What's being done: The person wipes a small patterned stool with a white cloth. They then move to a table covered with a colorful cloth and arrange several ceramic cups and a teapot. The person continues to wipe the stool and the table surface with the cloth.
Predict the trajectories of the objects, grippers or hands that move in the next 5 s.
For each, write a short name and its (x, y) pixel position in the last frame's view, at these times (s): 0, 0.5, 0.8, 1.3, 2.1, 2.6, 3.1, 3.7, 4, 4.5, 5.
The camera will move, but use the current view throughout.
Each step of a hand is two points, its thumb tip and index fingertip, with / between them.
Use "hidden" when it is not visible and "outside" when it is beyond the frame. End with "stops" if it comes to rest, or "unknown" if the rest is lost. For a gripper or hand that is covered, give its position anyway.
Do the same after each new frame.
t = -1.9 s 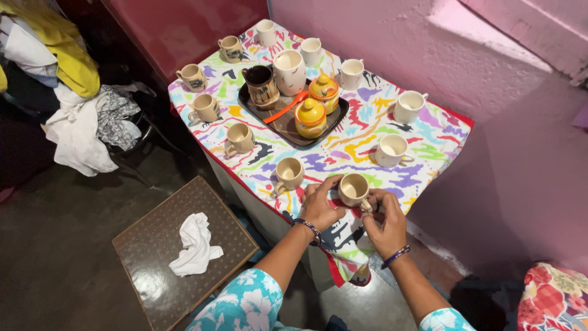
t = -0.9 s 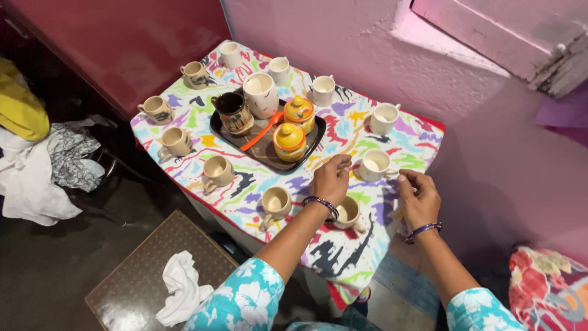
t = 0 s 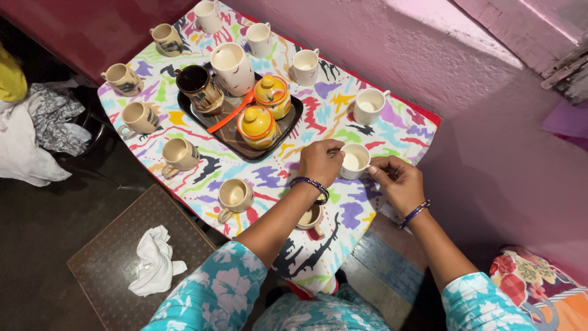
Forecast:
small white cup: (369, 106) (369, 106) (369, 106) (369, 106) (369, 106) (369, 106) (369, 106) (367, 98) (366, 94) stops
left hand: (343, 153)/(341, 145) (344, 156)/(343, 148) (322, 156)/(325, 150) (308, 194)/(303, 193) (294, 212)/(300, 208) (312, 187)/(307, 177) (344, 124)/(345, 113) (365, 112)/(355, 84) stops
right hand: (371, 169)/(371, 165) (371, 173)/(371, 169) (378, 174)/(383, 164) (324, 213)/(322, 203) (317, 212)/(316, 209) (327, 185)/(324, 185) (386, 118)/(381, 113) (376, 111)/(385, 97) (377, 105)/(383, 91) (373, 104)/(381, 89) (371, 105)/(380, 88)

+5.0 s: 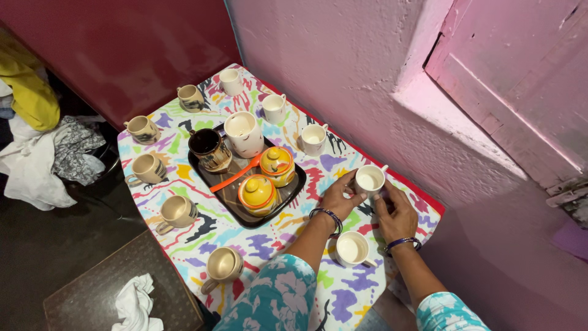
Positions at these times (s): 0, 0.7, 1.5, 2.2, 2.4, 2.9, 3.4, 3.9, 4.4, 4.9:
left hand: (365, 198)/(360, 170) (357, 196)/(352, 169) (320, 148)/(322, 130) (315, 145)/(311, 120) (315, 148)/(314, 121) (316, 143)/(321, 126) (314, 141)/(320, 124) (314, 147)/(320, 125) (301, 138)/(304, 114) (261, 124)/(262, 105)
right hand: (375, 196)/(386, 180) (375, 199)/(384, 181) (342, 158)/(343, 144) (329, 175)/(328, 155) (323, 174)/(329, 146) (322, 173)/(327, 146) (321, 170)/(326, 146) (322, 172)/(327, 146) (323, 167)/(327, 145) (314, 145)/(318, 135)

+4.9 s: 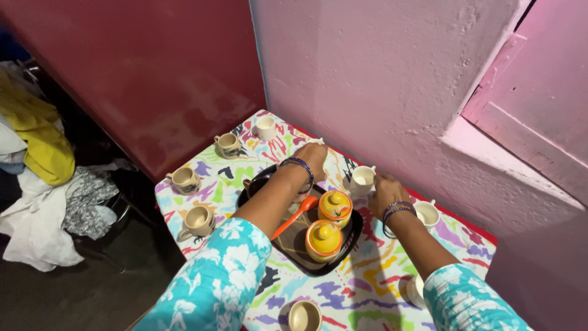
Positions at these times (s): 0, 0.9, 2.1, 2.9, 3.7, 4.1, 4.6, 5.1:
left hand: (322, 176)/(320, 157) (313, 160)/(313, 145) (313, 157)/(314, 141) (317, 159)/(314, 143) (269, 147)/(268, 136) (250, 196)/(246, 184) (173, 267)/(174, 244) outside
right hand: (374, 194)/(375, 183) (323, 175)/(330, 164) (328, 183)/(330, 164) (323, 183)/(329, 163) (316, 168)/(322, 157) (299, 198)/(305, 179) (228, 254)/(229, 229) outside/(62, 326)

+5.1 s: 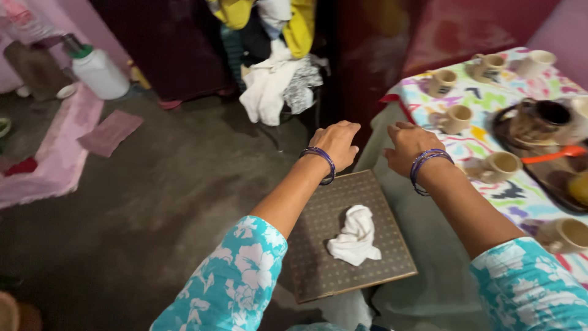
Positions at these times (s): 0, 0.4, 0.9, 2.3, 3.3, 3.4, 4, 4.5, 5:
white cloth: (356, 237) (356, 237) (356, 237) (332, 248) (311, 238) (302, 234) (188, 209) (123, 190) (50, 189)
left hand: (355, 149)/(357, 126) (286, 162)/(284, 141) (217, 186)/(212, 166) (306, 227)/(312, 213) (283, 223)/(284, 210) (273, 220)/(274, 206) (175, 196)/(168, 189) (102, 178)/(90, 167) (31, 188)/(28, 183)
right hand: (386, 153)/(391, 132) (309, 161)/(310, 141) (237, 181)/(237, 163) (336, 242)/(342, 230) (289, 215)/(291, 212) (278, 212)/(280, 207) (192, 192)/(192, 182) (131, 179)/(135, 169) (47, 171)/(63, 177)

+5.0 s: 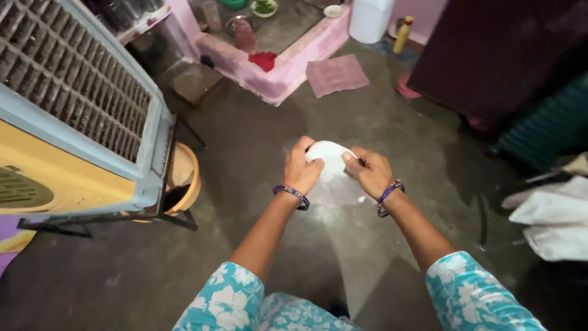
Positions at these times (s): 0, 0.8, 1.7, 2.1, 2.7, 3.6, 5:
white cloth: (332, 173) (307, 138) (312, 92) (308, 80) (318, 87) (379, 158) outside
left hand: (317, 160)/(315, 149) (289, 106)/(289, 103) (292, 48)/(291, 38) (287, 40)/(285, 34) (295, 50)/(297, 43) (403, 102)/(400, 113) outside
right hand: (345, 155)/(346, 164) (304, 104)/(305, 107) (300, 46)/(306, 60) (299, 44)/(306, 56) (307, 56)/(315, 65) (399, 115)/(402, 132) outside

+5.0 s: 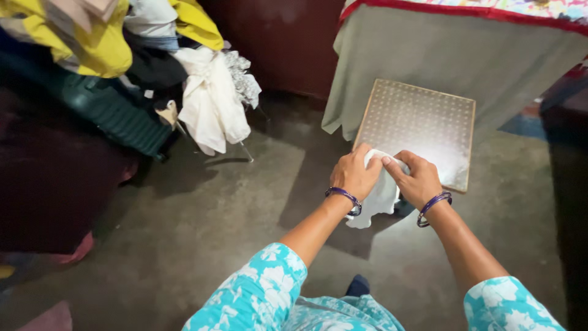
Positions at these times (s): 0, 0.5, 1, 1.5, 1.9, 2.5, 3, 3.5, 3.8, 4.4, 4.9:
white cloth: (379, 188) (416, 152) (412, 122) (412, 122) (412, 122) (412, 122) (412, 122) (412, 122) hidden hidden hidden
left hand: (377, 158)/(370, 155) (425, 112)/(418, 111) (441, 85)/(438, 81) (484, 50)/(482, 46) (517, 20)/(514, 17) outside outside outside outside outside outside
right hand: (385, 160)/(391, 165) (434, 119)/(439, 123) (461, 89)/(459, 87) (498, 48)/(493, 45) (527, 17)/(522, 16) outside outside outside outside outside outside

